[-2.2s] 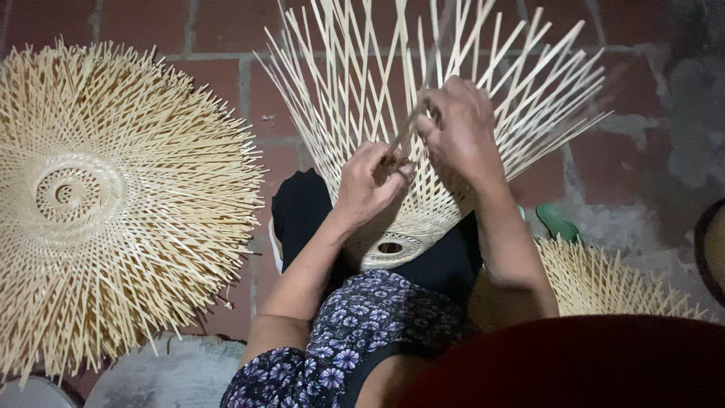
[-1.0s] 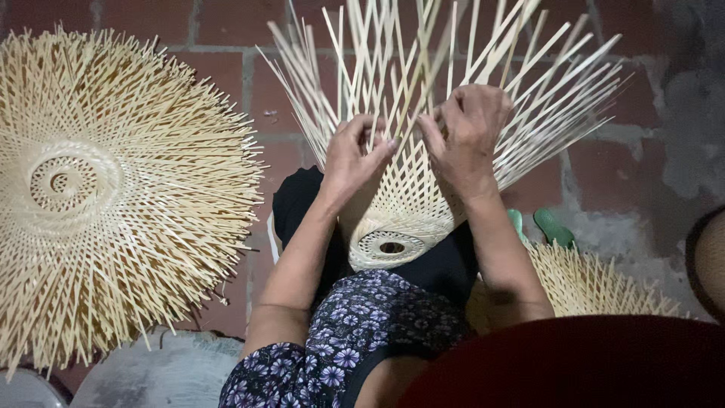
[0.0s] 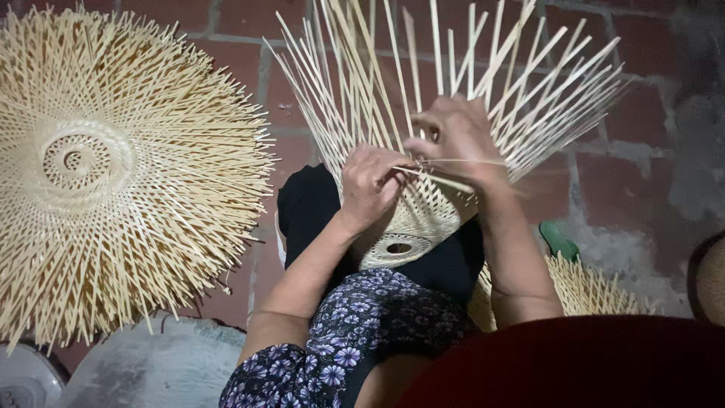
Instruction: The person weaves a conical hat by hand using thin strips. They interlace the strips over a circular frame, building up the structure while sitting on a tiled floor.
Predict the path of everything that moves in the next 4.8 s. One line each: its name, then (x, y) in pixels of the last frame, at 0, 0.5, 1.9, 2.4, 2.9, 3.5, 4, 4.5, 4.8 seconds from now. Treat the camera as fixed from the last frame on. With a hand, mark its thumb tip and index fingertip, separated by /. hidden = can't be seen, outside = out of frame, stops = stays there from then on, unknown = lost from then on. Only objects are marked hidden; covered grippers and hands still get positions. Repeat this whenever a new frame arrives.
partly woven conical bamboo hat: (426, 172) (427, 170) (407, 168) (419, 165) (431, 171) stops
left hand: (412, 165)/(407, 162) (407, 168)/(400, 160) (369, 143)/(358, 126) (397, 135)/(399, 135) (422, 157)/(411, 141) (431, 166)/(427, 160) (429, 162)/(423, 150) (425, 164)/(424, 157) (428, 170)/(423, 160)
right hand: (413, 147)/(419, 131) (427, 121)/(441, 107) (414, 127)/(431, 126) (494, 102)/(495, 110) (471, 128)/(476, 118) (438, 142)/(441, 128) (466, 137)/(467, 132) (447, 135)/(449, 125) (423, 139)/(432, 124)

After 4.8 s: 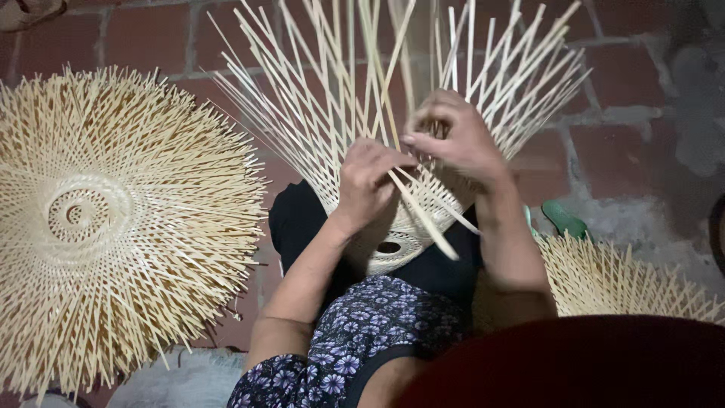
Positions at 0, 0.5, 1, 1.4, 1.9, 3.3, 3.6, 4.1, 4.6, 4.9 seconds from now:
left hand: (415, 172)/(409, 163) (405, 158)/(397, 143) (385, 157)/(371, 138) (394, 165)/(380, 140) (399, 160)/(400, 159) (399, 164)/(399, 162) (404, 163)/(390, 161) (398, 169)/(394, 160) (394, 162)/(383, 154) (372, 150)/(369, 141)
right hand: (408, 142)/(414, 126) (420, 123)/(434, 126) (431, 120)/(438, 124) (433, 119)/(444, 108) (421, 137)/(416, 126) (387, 144)/(396, 129) (423, 131)/(427, 123) (406, 129)/(415, 117) (406, 147)/(409, 137) (403, 122)/(418, 119)

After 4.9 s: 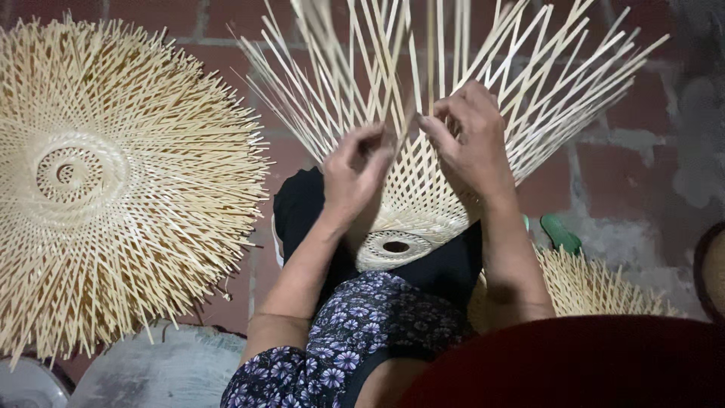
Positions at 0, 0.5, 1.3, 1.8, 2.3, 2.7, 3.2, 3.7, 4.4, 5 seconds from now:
left hand: (387, 146)/(384, 136) (371, 140)/(362, 135) (390, 143)/(386, 131) (382, 142)/(388, 121) (378, 151)/(371, 124) (384, 150)/(373, 104) (372, 158)/(363, 150) (392, 158)/(388, 147) (415, 160)/(412, 147) (418, 160)/(415, 152)
right hand: (423, 121)/(437, 119) (444, 109)/(452, 123) (465, 113)/(462, 120) (462, 110)/(463, 120) (468, 108)/(468, 114) (461, 109)/(457, 104) (465, 107)/(465, 113) (457, 109)/(461, 123) (436, 116)/(445, 109) (422, 126)/(439, 94)

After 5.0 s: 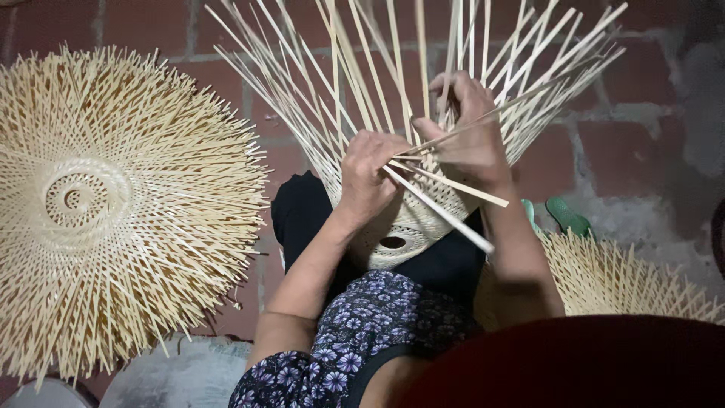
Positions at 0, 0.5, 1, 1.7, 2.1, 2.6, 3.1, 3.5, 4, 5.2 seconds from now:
partly woven conical bamboo hat: (420, 167) (423, 165) (419, 167) (418, 167) (418, 167) (417, 166) (418, 166) (413, 165) (412, 165) (404, 163)
left hand: (416, 157)/(413, 150) (418, 163)/(411, 151) (414, 160)/(411, 153) (412, 151)/(398, 148) (411, 164)/(403, 158) (411, 163)/(405, 158) (401, 153)/(396, 151) (394, 158)/(392, 157) (402, 161)/(398, 159) (351, 135)/(349, 131)
right hand: (419, 122)/(433, 88) (409, 132)/(416, 123) (433, 109)/(440, 92) (432, 138)/(433, 127) (425, 113)/(422, 98) (393, 136)/(400, 119) (409, 107)/(423, 85) (397, 121)/(404, 111) (386, 132)/(400, 117) (414, 102)/(425, 112)

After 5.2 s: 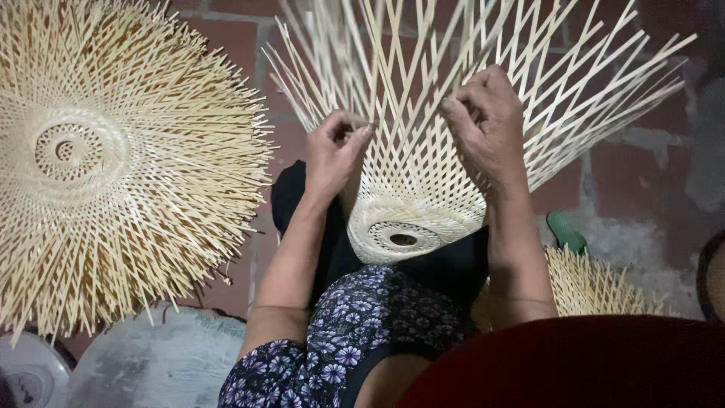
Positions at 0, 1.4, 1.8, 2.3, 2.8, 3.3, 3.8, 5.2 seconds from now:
partly woven conical bamboo hat: (421, 163) (439, 170) (440, 172) (441, 170) (436, 169) (437, 168) (444, 170) (445, 173)
left hand: (369, 128)/(368, 124) (431, 154)/(429, 136) (435, 160)/(427, 155) (435, 168)/(438, 161) (430, 169)/(432, 160) (425, 150)/(422, 146) (425, 157)/(434, 139) (425, 155)/(425, 150)
right hand: (442, 102)/(451, 114) (472, 115)/(468, 118) (467, 112)/(479, 98) (442, 139)/(447, 117) (430, 145)/(432, 128) (467, 167)/(466, 152) (477, 106)/(474, 89) (494, 94)/(496, 102)

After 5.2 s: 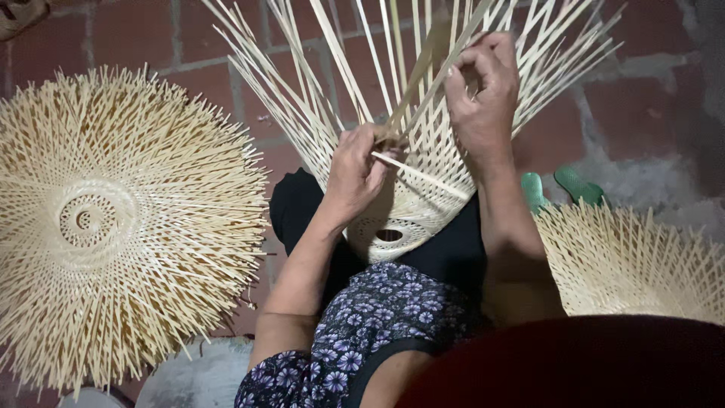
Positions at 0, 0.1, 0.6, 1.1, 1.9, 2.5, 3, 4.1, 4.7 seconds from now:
partly woven conical bamboo hat: (419, 160) (419, 156) (417, 157) (415, 157) (411, 157) (410, 160) (412, 159) (406, 155) (396, 155)
left hand: (395, 147)/(393, 142) (395, 148)/(392, 142) (393, 149)/(390, 134) (403, 153)/(399, 145) (399, 147)/(391, 144) (410, 158)/(403, 150) (391, 141)/(388, 139) (388, 138)/(380, 138) (322, 119)/(297, 102)
right hand: (452, 69)/(455, 78) (454, 68)/(458, 78) (453, 63)/(472, 62) (416, 106)/(424, 102) (417, 94)/(425, 91) (391, 118)/(394, 96) (411, 96)/(433, 95) (404, 107)/(407, 92) (407, 89)/(419, 94)

